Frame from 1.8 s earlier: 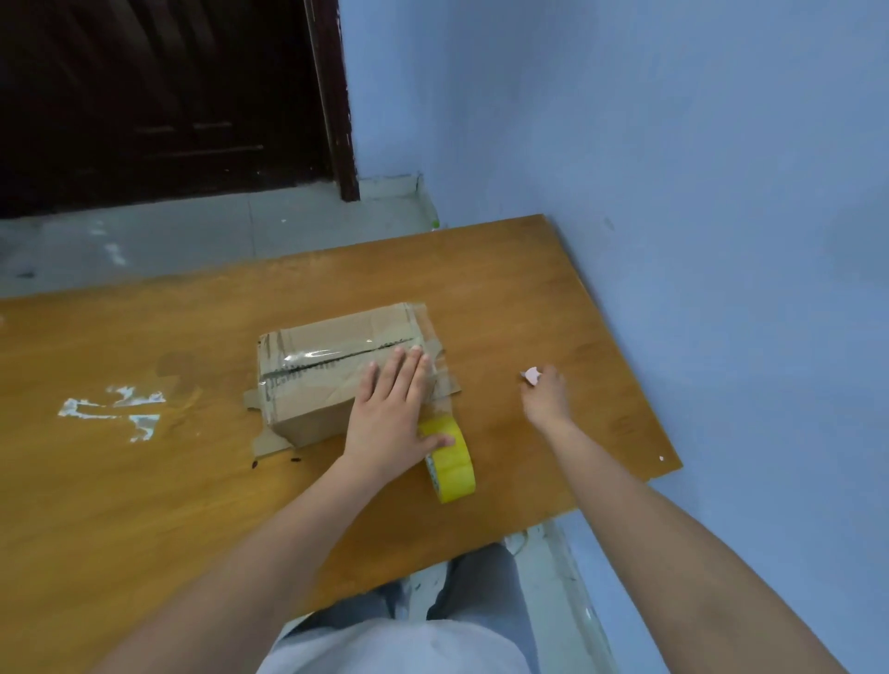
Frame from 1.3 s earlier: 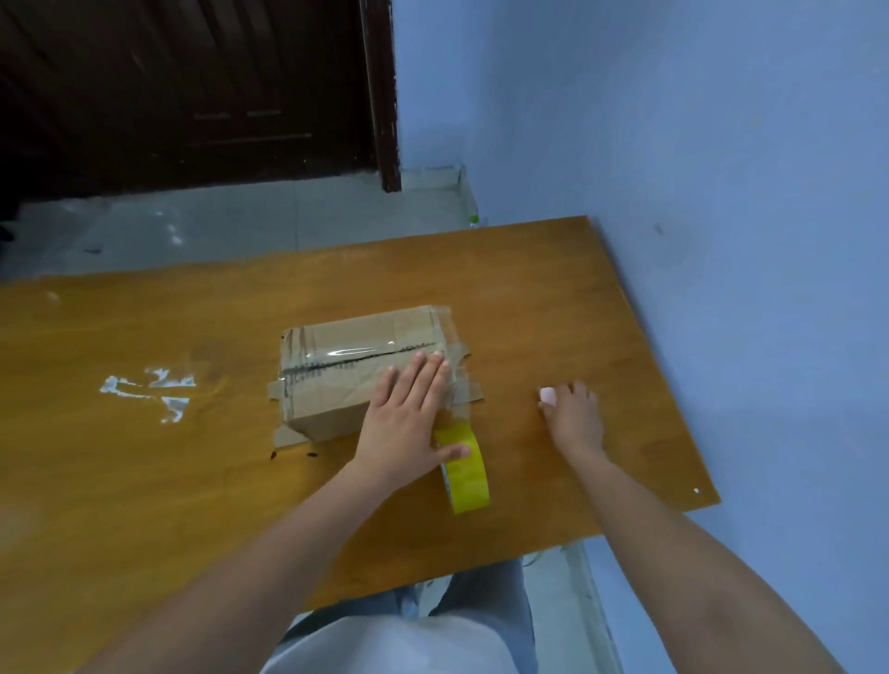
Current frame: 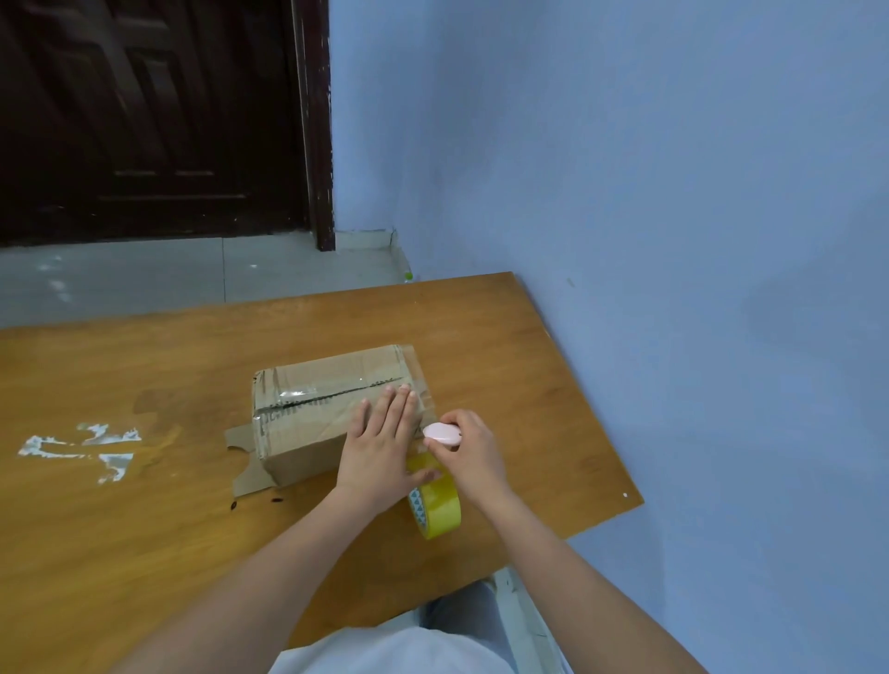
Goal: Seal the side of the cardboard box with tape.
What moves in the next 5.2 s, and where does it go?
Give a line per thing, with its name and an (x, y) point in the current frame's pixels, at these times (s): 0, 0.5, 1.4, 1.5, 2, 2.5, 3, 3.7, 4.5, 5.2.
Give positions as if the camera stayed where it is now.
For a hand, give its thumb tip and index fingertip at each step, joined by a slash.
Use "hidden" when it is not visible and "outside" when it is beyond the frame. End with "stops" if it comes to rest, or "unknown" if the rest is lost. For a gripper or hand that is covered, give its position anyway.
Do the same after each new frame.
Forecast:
yellow tape roll: (435, 500) (435, 500) (435, 500) (435, 500) (435, 500) (431, 499) (432, 504) (443, 491) (511, 427) (534, 358)
small pink oval cutter: (443, 434) (444, 439) (485, 443) (487, 456) (498, 475) stops
left hand: (440, 470)/(403, 412) (440, 469)/(403, 412) (443, 467)/(403, 400) (443, 468)/(406, 393) (443, 471)/(403, 406) (422, 430)/(410, 409) (400, 435)/(399, 409) (378, 451)/(393, 409) (493, 363)/(480, 380) (484, 344)/(491, 357)
right hand: (426, 436)/(440, 420) (427, 440)/(442, 432) (474, 440)/(488, 433) (479, 457)/(492, 450) (445, 448)/(444, 439) (427, 454)/(431, 454) (434, 464)/(437, 464) (455, 460)/(458, 463) (512, 387)/(509, 371) (524, 355)/(529, 358)

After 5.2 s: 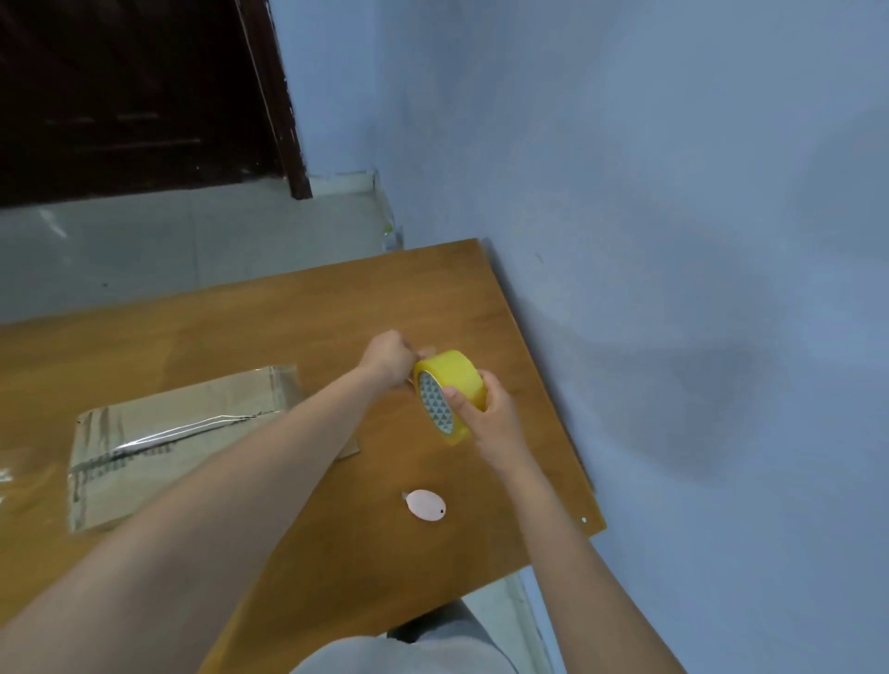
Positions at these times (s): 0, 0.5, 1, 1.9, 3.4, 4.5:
brown cardboard box: (181, 445) (181, 445) (181, 445) (181, 445) (203, 451) (195, 453)
yellow tape roll: (449, 393) (448, 437) (442, 427) (440, 419) (425, 446) (425, 446)
left hand: (409, 356)/(417, 371) (400, 379)/(399, 386) (405, 374)/(400, 372) (407, 389)/(398, 375) (236, 413)/(231, 368) (230, 421)/(232, 372)
right hand: (438, 387)/(450, 385) (425, 420)/(444, 431) (419, 411)/(441, 423) (424, 415)/(437, 419) (280, 403)/(307, 383) (291, 409)/(282, 402)

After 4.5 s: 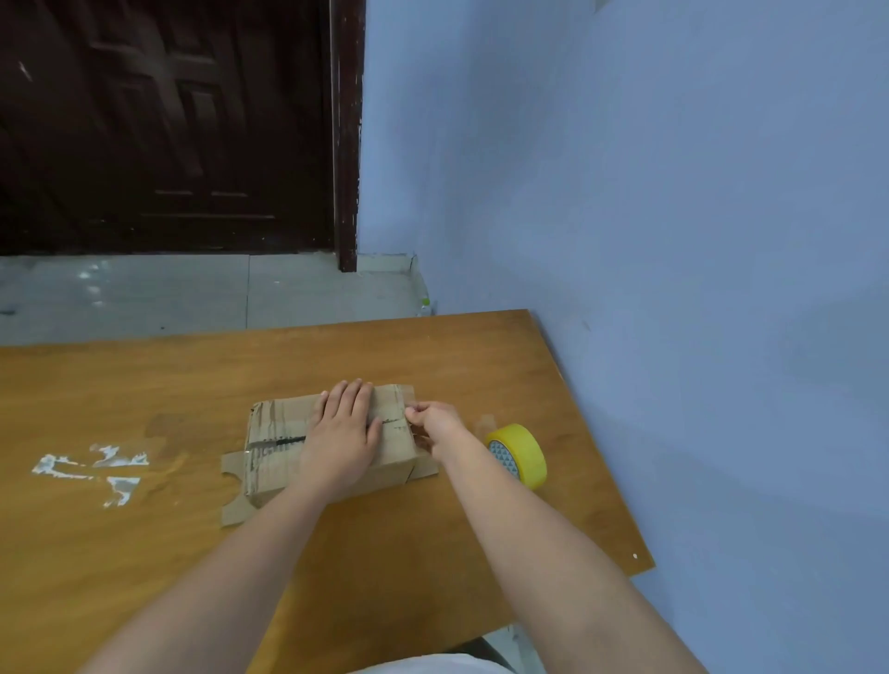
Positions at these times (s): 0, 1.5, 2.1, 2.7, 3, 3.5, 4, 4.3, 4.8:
right hand: (403, 419)/(398, 412) (402, 417)/(397, 416) (405, 403)/(398, 418) (410, 426)/(409, 417) (400, 415)/(403, 379) (398, 394)/(388, 390) (400, 390)/(399, 394) stops

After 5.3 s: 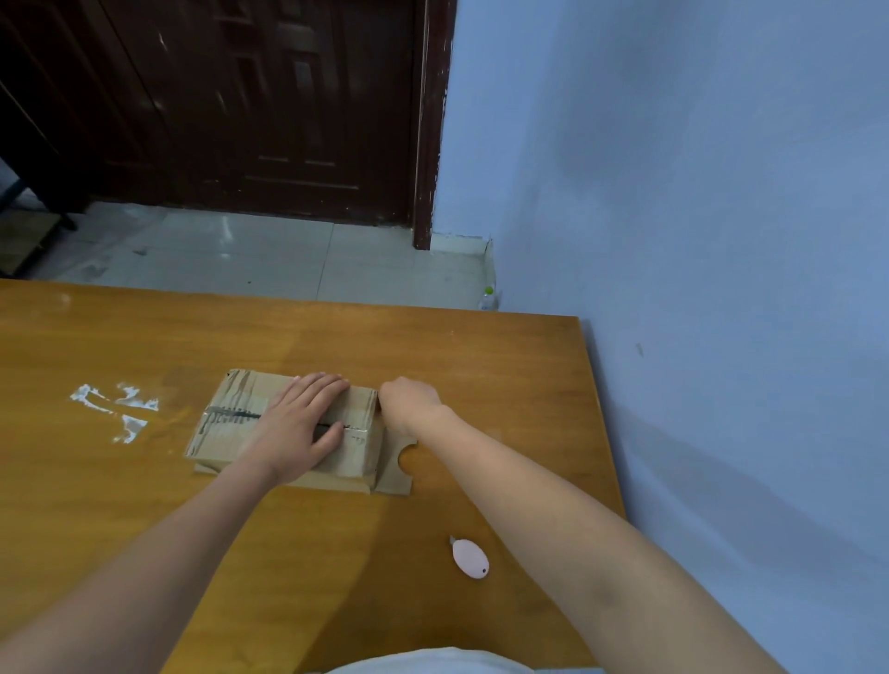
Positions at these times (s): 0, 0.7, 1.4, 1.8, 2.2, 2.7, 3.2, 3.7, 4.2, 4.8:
right hand: (398, 400)/(392, 410) (398, 411)/(394, 369) (396, 433)/(383, 411) (362, 407)/(361, 393) (387, 416)/(390, 403) (389, 456)/(386, 434) (367, 478)/(379, 466) (382, 508)/(383, 498) (369, 472)/(381, 465) (385, 444)/(388, 447)

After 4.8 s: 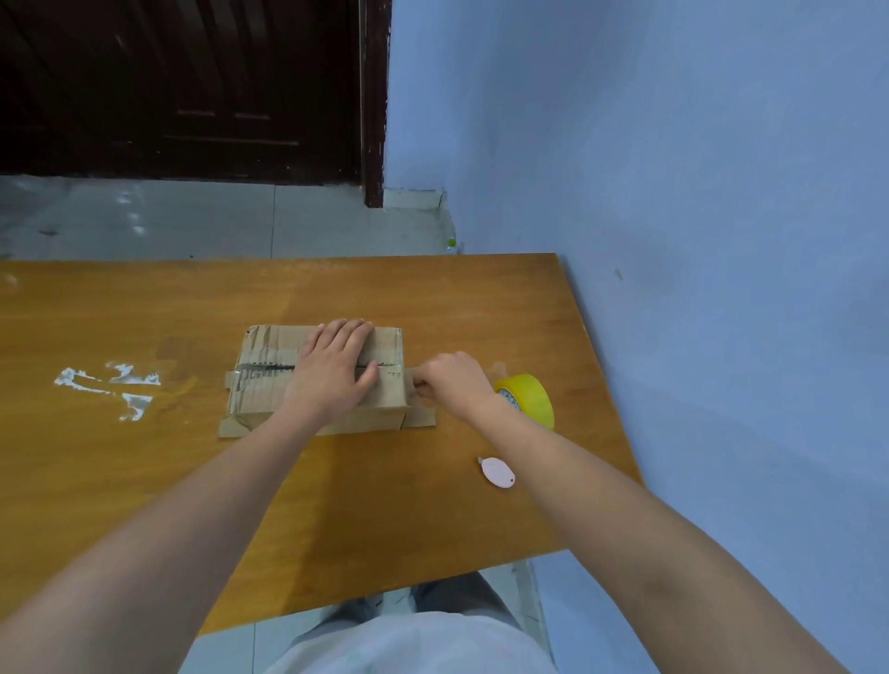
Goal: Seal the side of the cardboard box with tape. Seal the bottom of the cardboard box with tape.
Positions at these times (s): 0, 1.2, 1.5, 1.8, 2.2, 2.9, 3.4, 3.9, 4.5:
brown cardboard box: (321, 378) (320, 376) (319, 377) (319, 376) (322, 381) (329, 391) (329, 416) (328, 395) (333, 391)
left hand: (375, 357)/(366, 322) (375, 359)/(367, 323) (376, 358)/(366, 323) (375, 357)/(366, 322) (368, 369)/(365, 326) (292, 377)/(235, 333) (381, 389)/(310, 345) (361, 427)/(360, 330) (418, 383)/(391, 332)
right hand: (417, 379)/(418, 383) (402, 400)/(408, 376) (409, 401)/(410, 374) (409, 394)/(411, 382) (382, 352)/(398, 304) (346, 407)/(391, 360) (316, 444)/(338, 458) (451, 390)/(446, 399) (543, 348)/(548, 369)

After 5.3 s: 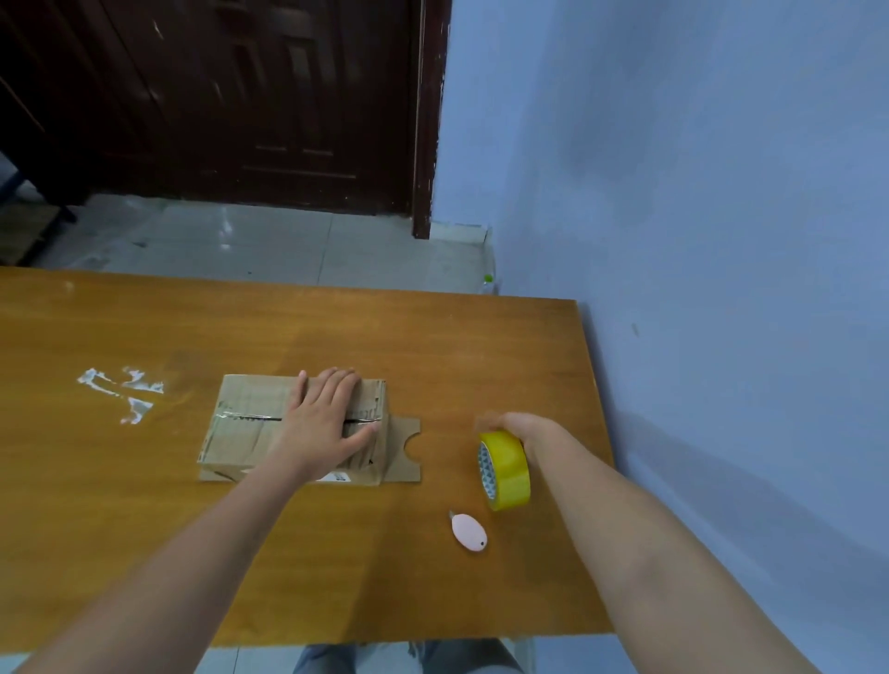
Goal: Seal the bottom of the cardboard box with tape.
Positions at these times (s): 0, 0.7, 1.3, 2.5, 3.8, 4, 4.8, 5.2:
brown cardboard box: (296, 428) (294, 428) (294, 432) (254, 460) stops
yellow tape roll: (503, 468) (495, 471) (466, 438) (383, 399) (379, 443) (364, 437) (363, 444) (396, 432)
left hand: (376, 422)/(358, 371) (373, 422)/(358, 371) (383, 381)/(367, 353) (327, 311)/(366, 341) (358, 340)/(354, 349) (360, 342)/(337, 343) (381, 337)/(379, 345) (386, 299)/(380, 304)
right hand: (474, 428)/(482, 442) (487, 433)/(486, 431) (466, 411)/(453, 392) (388, 368)/(362, 343) (391, 399)/(358, 398) (382, 395)/(347, 395) (379, 405)/(410, 350) (382, 420)/(394, 420)

